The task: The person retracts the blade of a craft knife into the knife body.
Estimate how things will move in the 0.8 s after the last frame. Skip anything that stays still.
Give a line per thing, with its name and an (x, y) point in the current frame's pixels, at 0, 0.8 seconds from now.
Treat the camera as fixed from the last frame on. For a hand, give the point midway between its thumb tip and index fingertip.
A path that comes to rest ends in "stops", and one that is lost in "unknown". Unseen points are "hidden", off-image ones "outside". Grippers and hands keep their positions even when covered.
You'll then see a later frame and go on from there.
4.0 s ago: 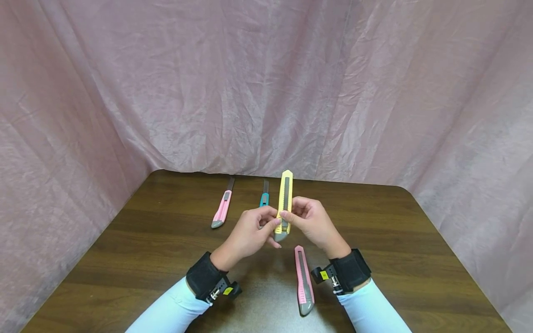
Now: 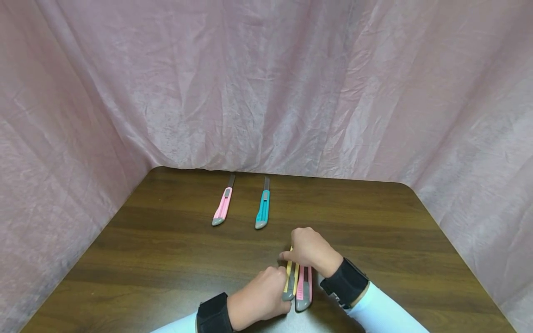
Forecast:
left hand: (284, 294) (261, 214)
right hand: (285, 254) (287, 224)

